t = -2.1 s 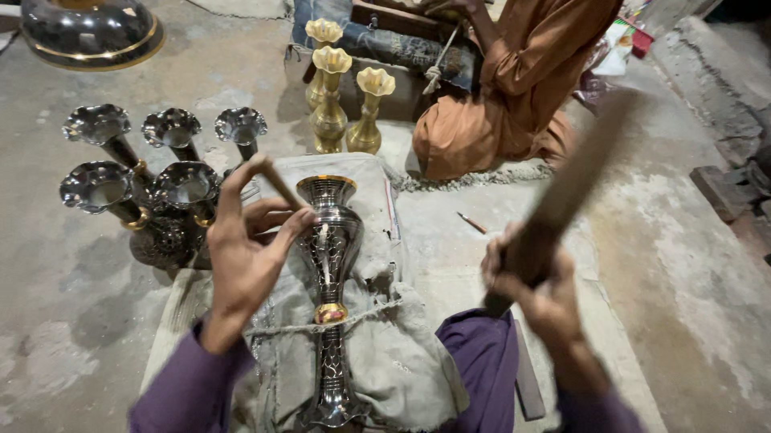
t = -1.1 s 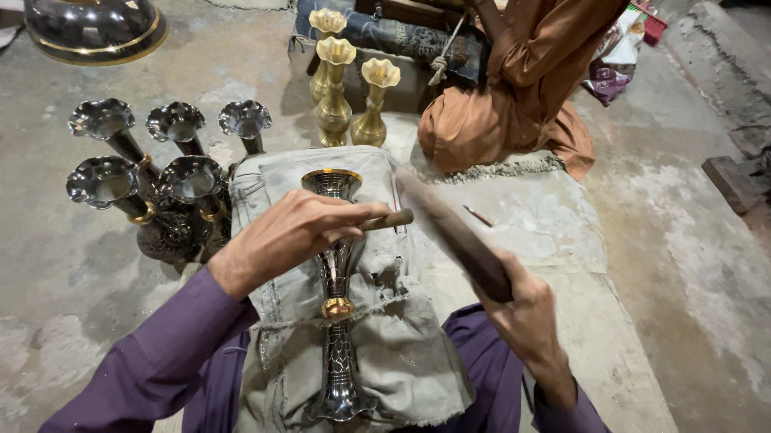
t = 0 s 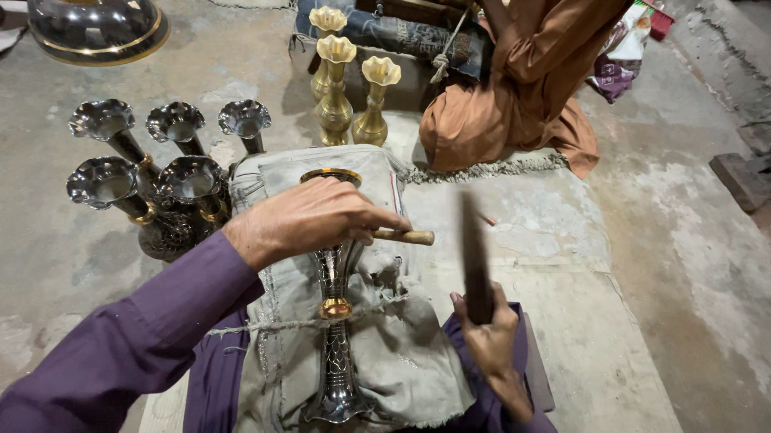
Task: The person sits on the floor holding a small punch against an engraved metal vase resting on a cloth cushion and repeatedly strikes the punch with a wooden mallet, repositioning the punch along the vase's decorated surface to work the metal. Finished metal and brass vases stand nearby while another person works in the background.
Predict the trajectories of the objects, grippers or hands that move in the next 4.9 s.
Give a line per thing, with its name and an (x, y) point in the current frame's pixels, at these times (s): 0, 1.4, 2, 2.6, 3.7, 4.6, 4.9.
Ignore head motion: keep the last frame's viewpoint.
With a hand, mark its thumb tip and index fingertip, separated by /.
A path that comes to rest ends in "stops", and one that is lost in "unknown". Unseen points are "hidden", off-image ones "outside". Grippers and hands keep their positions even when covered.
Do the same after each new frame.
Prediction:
wooden mallet stick: (475, 256) (487, 238) (476, 209) (448, 181) (438, 212) (434, 197) (472, 178)
small engraving punch: (401, 236) (357, 188) (363, 198) (338, 189) (367, 205) (381, 209) (378, 207)
left hand: (366, 229)/(404, 222) (351, 214)/(364, 170) (352, 219)/(367, 177) (342, 213)/(339, 168) (351, 223)/(364, 185) (365, 227)/(383, 193) (365, 233)/(382, 192)
right hand: (455, 299)/(470, 286) (461, 291)/(480, 260) (512, 235)/(513, 185) (496, 230)/(488, 172) (495, 267)/(493, 216) (480, 256)/(486, 201) (499, 251)/(514, 197)

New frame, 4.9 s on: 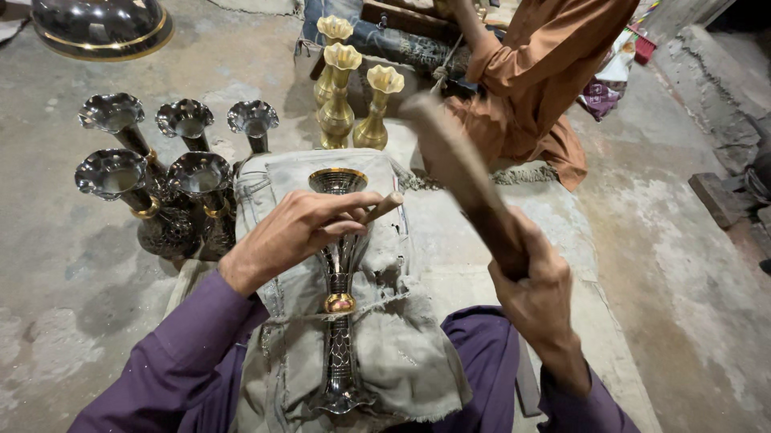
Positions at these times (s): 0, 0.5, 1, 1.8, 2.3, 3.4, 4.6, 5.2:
wooden mallet stick: (470, 186) (440, 194) (469, 186) (390, 180) (444, 202) (450, 196) (457, 214) (447, 191)
small engraving punch: (378, 210) (381, 212) (332, 209) (326, 225) (339, 233) (344, 220) (329, 215) (335, 220)
left hand: (365, 236)/(384, 196) (364, 231)/(379, 199) (343, 235)/(332, 194) (342, 238)/(328, 214) (350, 240)/(332, 223) (345, 238)/(342, 215) (341, 235)/(326, 200) (343, 236)/(332, 204)
right hand: (493, 258)/(509, 206) (487, 253)/(490, 210) (478, 250)/(492, 199) (467, 199)/(427, 150) (479, 194)/(426, 163) (490, 203)/(463, 155) (485, 231)/(456, 190) (468, 191)/(418, 151)

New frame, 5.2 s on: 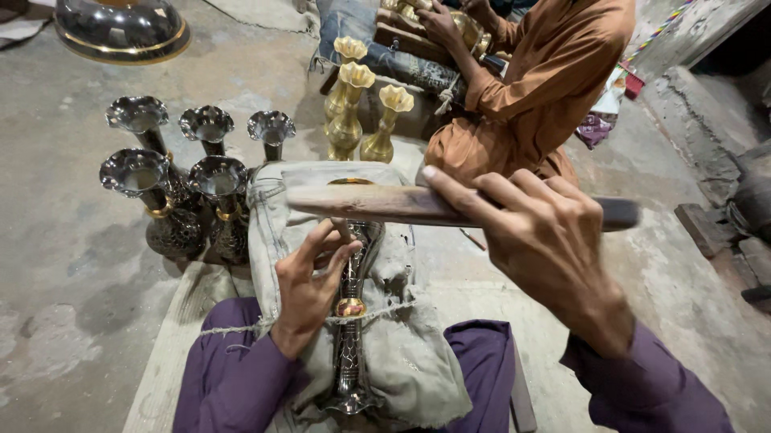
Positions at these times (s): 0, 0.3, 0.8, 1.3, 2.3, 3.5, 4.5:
wooden mallet stick: (455, 207) (473, 217) (484, 274) (452, 200) (415, 167) (397, 218) (368, 351)
small engraving punch: (342, 231) (307, 233) (280, 212) (336, 208) (317, 212) (267, 228) (317, 228)
left hand: (349, 247)/(340, 215) (318, 230)/(309, 213) (300, 236)/(282, 203) (343, 230)/(336, 194) (338, 229)/(318, 202) (295, 241)/(275, 222) (317, 256)/(314, 206)
right hand: (474, 209)/(430, 169) (511, 231)/(477, 185) (420, 328)/(432, 312) (478, 250)/(484, 196) (457, 167)/(384, 139) (451, 261)/(441, 211) (395, 376)/(394, 362)

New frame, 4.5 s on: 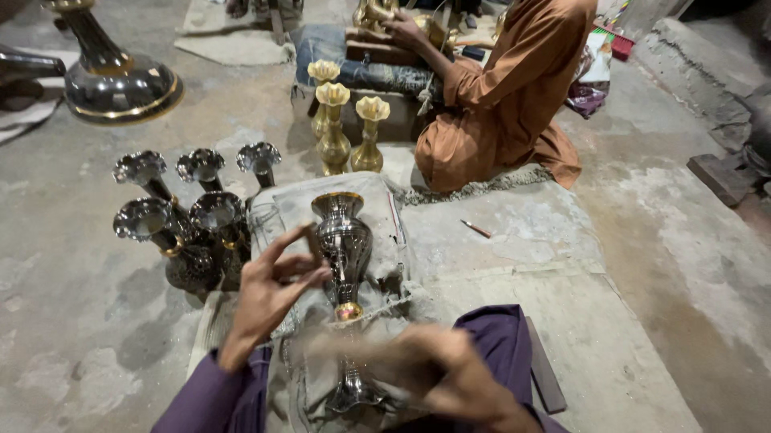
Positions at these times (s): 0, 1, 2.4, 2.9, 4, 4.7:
wooden mallet stick: (379, 355) (452, 254) (448, 246) (391, 198) (450, 229) (510, 289)
small engraving punch: (316, 247) (389, 262) (338, 243) (322, 251) (379, 248) (395, 275)
left hand: (320, 272)/(310, 227) (372, 279)/(393, 250) (352, 269)/(341, 235) (343, 269)/(322, 243) (364, 276)/(375, 238) (377, 289)/(395, 262)
right hand: (409, 376)/(405, 362) (469, 307)/(479, 264) (480, 287)/(475, 239) (452, 209)/(420, 174) (477, 275)/(473, 221) (486, 307)/(501, 278)

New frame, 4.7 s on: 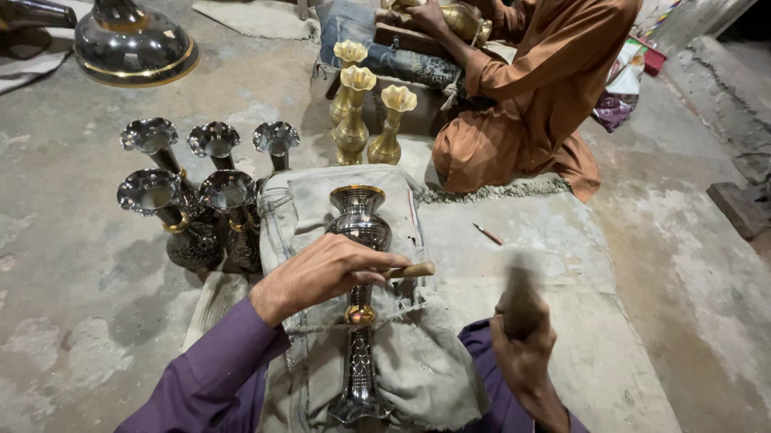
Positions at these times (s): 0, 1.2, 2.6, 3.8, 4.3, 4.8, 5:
wooden mallet stick: (520, 298) (457, 235) (396, 221) (352, 218) (407, 244) (414, 253) (431, 271)
small engraving punch: (407, 272) (336, 247) (322, 280) (330, 279) (336, 281) (366, 274) (383, 277)
left hand: (387, 285)/(408, 259) (350, 274)/(335, 239) (343, 296)/(320, 267) (345, 300)/(326, 269) (348, 298)/(333, 268) (353, 297)/(362, 262) (365, 300)/(379, 266)
right hand: (494, 313)/(513, 286) (489, 256)/(463, 213) (431, 211)/(387, 189) (420, 232)/(388, 193) (446, 241)/(416, 214) (457, 279)/(448, 243) (464, 296)/(458, 268)

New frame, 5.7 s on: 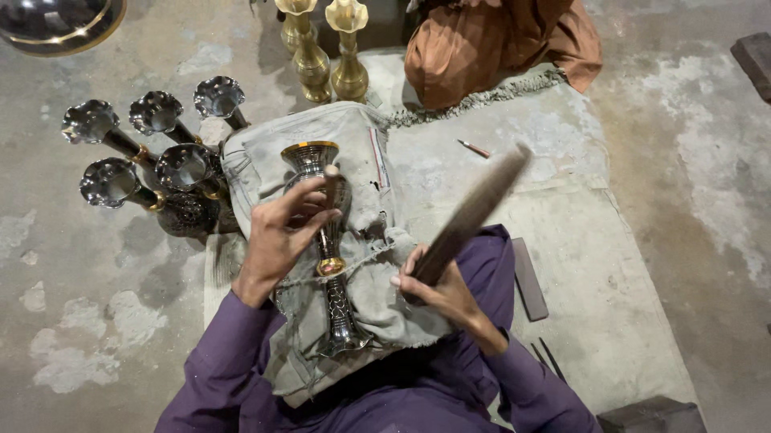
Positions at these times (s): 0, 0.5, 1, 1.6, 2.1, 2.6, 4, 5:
wooden mallet stick: (467, 223) (384, 191) (425, 151) (437, 212) (435, 194) (484, 189) (411, 173) (375, 163)
small engraving punch: (331, 189) (344, 192) (356, 192) (376, 210) (375, 202) (374, 207) (338, 195) (322, 197)
left hand: (335, 215)/(328, 178) (336, 213)/(342, 177) (344, 214)/(351, 181) (341, 227)/(372, 199) (355, 221)/(373, 192) (354, 220)/(374, 191) (331, 216)/(335, 184) (327, 215)/(319, 186)
right hand: (396, 281)/(409, 271) (428, 228)/(425, 189) (448, 219)/(444, 179) (448, 241)/(457, 220) (445, 241)/(451, 222) (444, 234)/(453, 219) (467, 218)/(456, 182) (447, 187)/(425, 145)

